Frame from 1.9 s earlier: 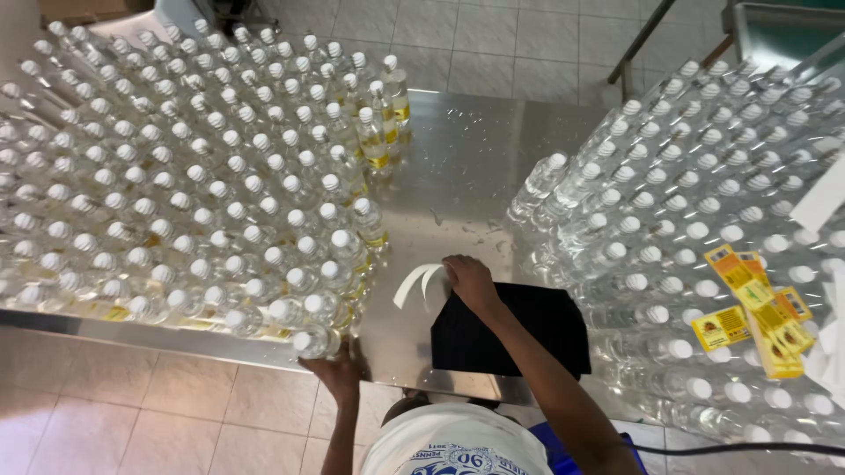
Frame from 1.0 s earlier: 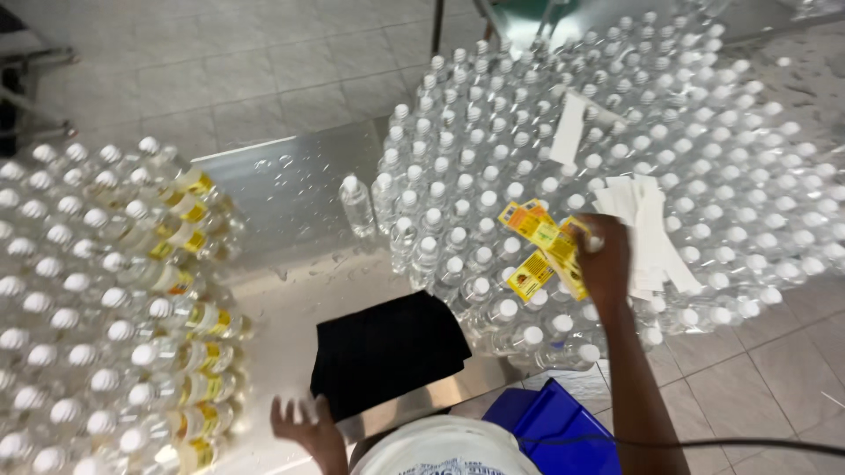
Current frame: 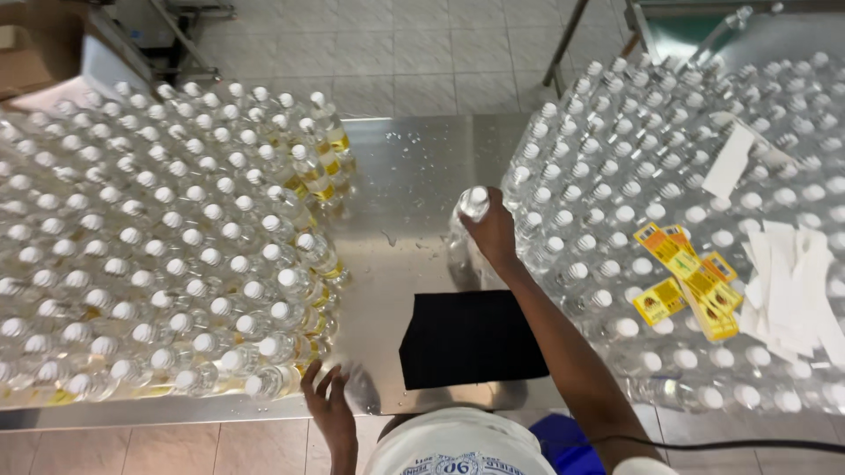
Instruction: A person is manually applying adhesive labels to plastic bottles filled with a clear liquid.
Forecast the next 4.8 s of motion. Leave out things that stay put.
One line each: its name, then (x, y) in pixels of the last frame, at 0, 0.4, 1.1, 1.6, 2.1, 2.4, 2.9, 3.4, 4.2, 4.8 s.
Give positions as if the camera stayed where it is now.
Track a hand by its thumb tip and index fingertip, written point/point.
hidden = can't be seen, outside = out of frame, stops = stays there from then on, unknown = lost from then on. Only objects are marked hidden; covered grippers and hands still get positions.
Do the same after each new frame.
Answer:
clear plastic bottle with white cap: (469, 224) (471, 337) stops
yellow adhesive label: (687, 274) (687, 274) (680, 266) (693, 267) (685, 265) (601, 315) (505, 344) (502, 354) (504, 360) (534, 335)
left hand: (337, 384)/(320, 370) (484, 345)/(453, 317) (472, 365)/(449, 341) (462, 358)/(455, 346) (487, 366)/(498, 353) (514, 349)/(520, 331) (484, 339)/(495, 334) (481, 352)/(483, 344) (474, 328)/(484, 318) (493, 344)/(484, 333)
right hand: (460, 220)/(486, 195) (448, 316)/(471, 310) (668, 276)/(677, 258) (687, 273)/(687, 270) (688, 272)/(691, 279) (602, 314)/(609, 295) (515, 356)/(514, 334) (492, 363)/(497, 337) (513, 361)/(519, 328) (521, 361)/(549, 337)

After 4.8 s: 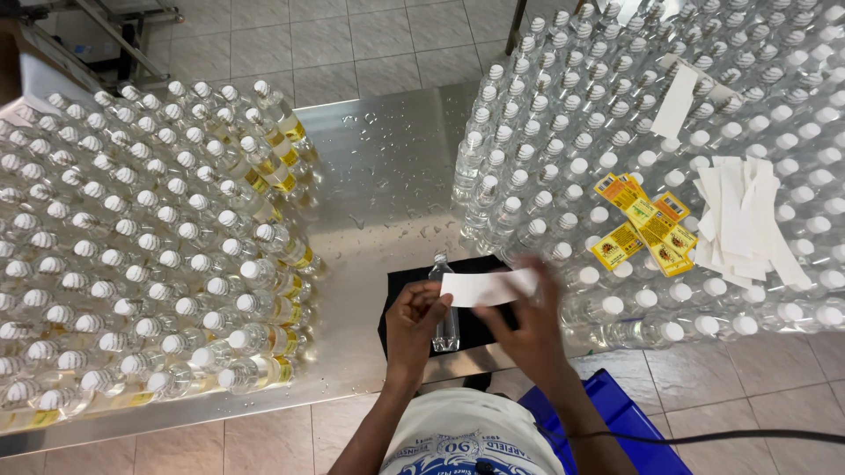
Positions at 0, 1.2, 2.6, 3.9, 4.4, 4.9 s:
yellow adhesive label: (488, 288) (474, 313) (471, 321) (449, 296) (456, 328) (358, 308)
left hand: (450, 302)/(443, 293) (451, 294)/(454, 281) (456, 301)/(458, 289) (408, 305)/(440, 284) (422, 294)/(437, 300) (336, 338)/(346, 332)
right hand: (478, 314)/(501, 287) (479, 308)/(483, 279) (471, 307)/(470, 286) (476, 297)/(469, 289) (455, 311)/(449, 302) (485, 299)/(478, 288)

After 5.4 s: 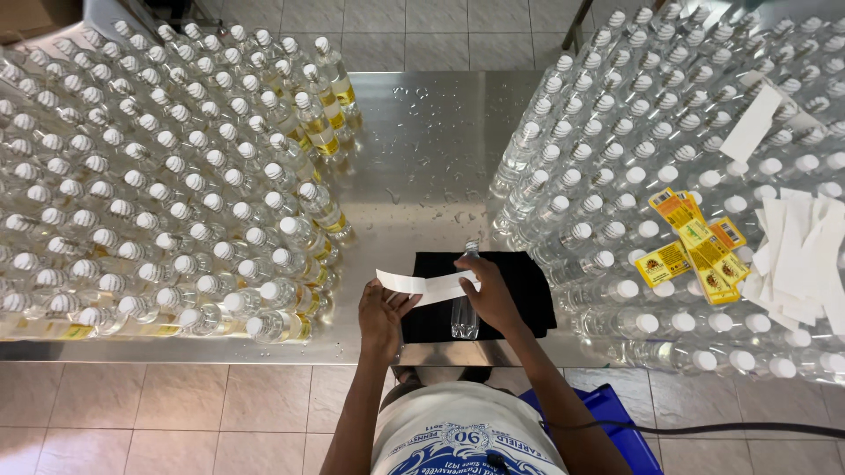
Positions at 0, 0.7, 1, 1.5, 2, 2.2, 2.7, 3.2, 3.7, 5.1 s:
clear plastic bottle with white cap: (466, 296) (466, 296) (466, 296) (466, 296) (466, 296) (466, 296) (466, 296) (466, 296) (466, 296) (468, 261)
yellow adhesive label: (425, 285) (462, 308) (458, 305) (468, 305) (469, 272) (459, 293) (465, 297) (461, 314) (463, 313) (477, 298)
white backing paper strips: hidden hidden (429, 275) (385, 276) (361, 291) stops
left hand: (378, 293)/(390, 288) (431, 301)/(447, 283) (475, 353)/(443, 266) (367, 272)/(381, 255) (438, 299)/(443, 296) (455, 295)/(452, 297) (462, 294)/(462, 298) (455, 313)/(449, 319) (460, 312)/(451, 322) (467, 313)/(452, 288)
right hand: (461, 283)/(455, 265) (458, 295)/(453, 286) (461, 301)/(457, 285) (488, 312)/(482, 289) (489, 305)/(475, 289) (470, 322)/(459, 311) (503, 320)/(494, 313) (480, 318)/(484, 322) (483, 318)/(494, 317) (468, 314)/(509, 290)

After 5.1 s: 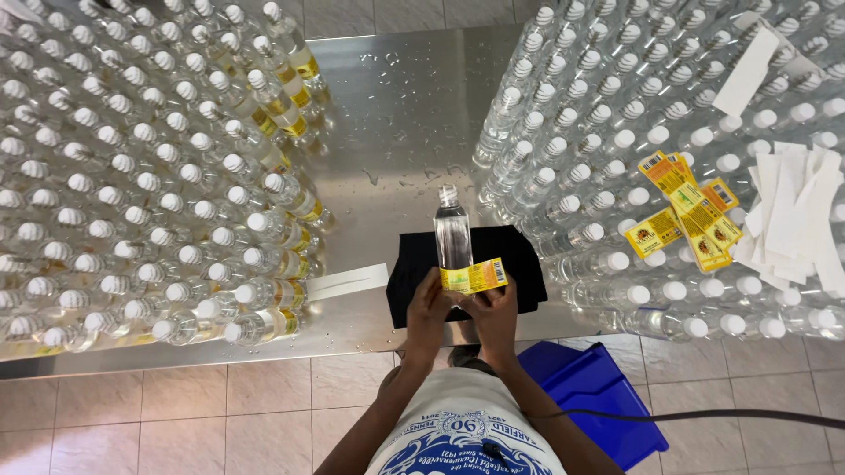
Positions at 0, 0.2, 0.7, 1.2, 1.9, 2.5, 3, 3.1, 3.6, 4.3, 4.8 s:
clear plastic bottle with white cap: (453, 244) (424, 247) (391, 279) (367, 264) (315, 234) stops
clear plastic bottle with white cap: hidden hidden hidden hidden hidden (523, 174) (520, 172) (510, 172) (457, 259) (463, 276) (460, 282)
yellow adhesive label: (466, 278) (457, 277) (419, 293) (378, 275) (326, 240) stops
yellow adhesive label: (691, 205) (691, 205) (691, 205) (691, 205) (691, 205) (691, 205) (691, 205) (691, 205) (702, 205) (497, 245) (457, 253)
yellow adhesive label: hidden hidden hidden hidden hidden hidden hidden hidden (720, 181) (695, 214) (695, 214)
white backing paper strips: (347, 282) (347, 282) (347, 282) (341, 284) (381, 288) (780, 180) (810, 192) (817, 187) hidden hidden hidden
left hand: (455, 301)/(438, 275) (463, 294)/(440, 262) (446, 315)/(412, 268) (334, 303)/(325, 278) (369, 306)/(374, 295) (505, 254)/(490, 228) (533, 191)/(516, 148) (528, 188)/(501, 150) (470, 257)/(439, 252) (463, 265)/(435, 252) (429, 253)/(441, 252)
right hand: (456, 301)/(497, 271) (448, 310)/(499, 261) (423, 327)/(426, 279) (355, 294)/(361, 256) (373, 305)/(365, 280) (777, 214)/(796, 203) (797, 224)/(838, 209) (749, 230)/(769, 217) (731, 225)/(747, 222) (521, 280)/(529, 270) (478, 308)/(488, 289)

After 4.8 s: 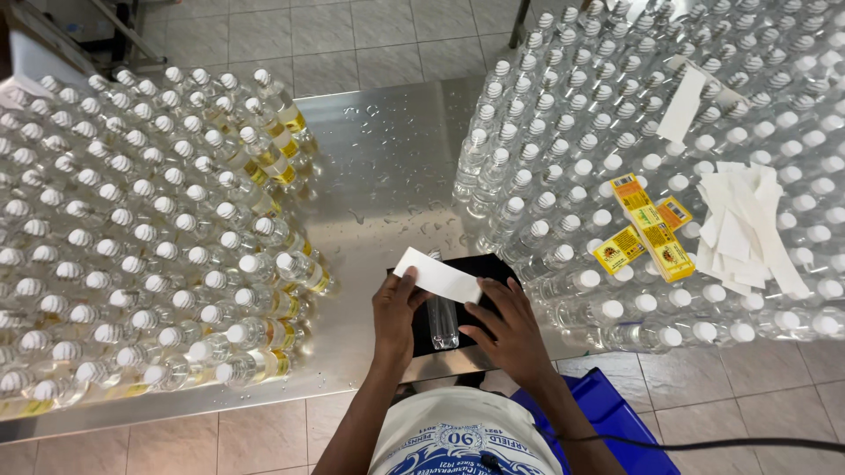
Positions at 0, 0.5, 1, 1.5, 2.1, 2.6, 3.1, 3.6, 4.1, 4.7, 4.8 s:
yellow adhesive label: (438, 276) (457, 289) (464, 299) (481, 310) (470, 309) (446, 311) (466, 287) (442, 282) (509, 268) (440, 296) (431, 302)
white backing paper strips: hidden hidden hidden hidden (482, 283) (465, 345) (426, 329) (397, 318) (373, 308) (419, 316) (443, 280)
left hand: (413, 278)/(424, 277) (443, 294)/(446, 293) (447, 285)/(451, 278) (461, 290)/(466, 283) (439, 286)/(445, 277) (441, 287)/(427, 262) (455, 299)/(464, 281) (410, 283)/(427, 290) (325, 306)/(339, 306) (401, 313)/(423, 321) (408, 306)/(440, 317)
right hand: (461, 326)/(468, 307) (449, 311)/(458, 275) (468, 303)/(465, 279) (488, 282)/(481, 278) (496, 291)/(490, 285) (497, 294)/(490, 282) (478, 294)/(475, 285) (472, 292)/(463, 286) (554, 270)/(548, 265) (472, 301)/(461, 294) (463, 315)/(450, 310)

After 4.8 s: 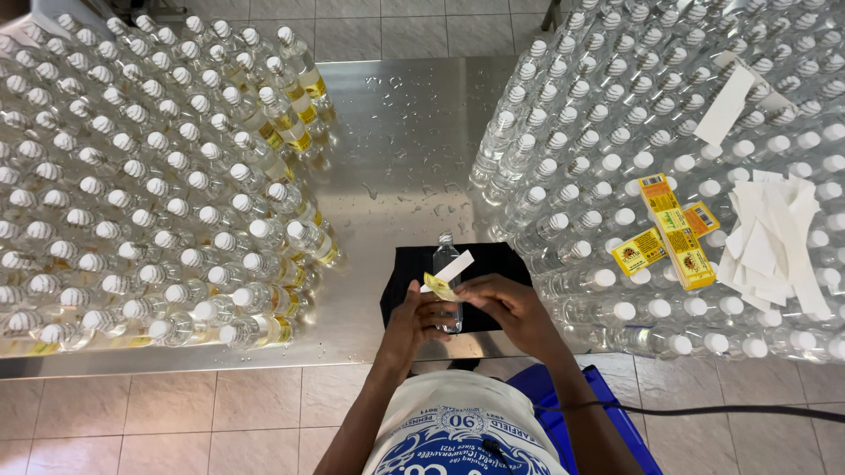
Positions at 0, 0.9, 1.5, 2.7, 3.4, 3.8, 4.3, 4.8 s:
clear plastic bottle with white cap: (448, 285) (448, 285) (448, 285) (448, 285) (450, 281) (445, 274) (404, 268) (394, 292)
yellow adhesive label: (441, 288) (404, 294) (434, 281) (449, 305) (454, 303) (459, 297) (443, 278) (419, 301)
white backing paper strips: (454, 267) (397, 263) (375, 273) stops
left hand: (417, 290)/(447, 303) (389, 300)/(396, 299) (425, 293)/(424, 291) (436, 311)/(432, 319) (445, 311)/(440, 318) (434, 310)/(411, 302) (452, 301)/(429, 273) (441, 323)/(417, 277)
right hand: (474, 305)/(460, 299) (407, 261)/(405, 254) (445, 337)/(440, 314) (459, 312)/(478, 311) (451, 319)/(469, 310) (447, 316)/(471, 304) (435, 320)/(501, 273) (427, 331)/(419, 283)

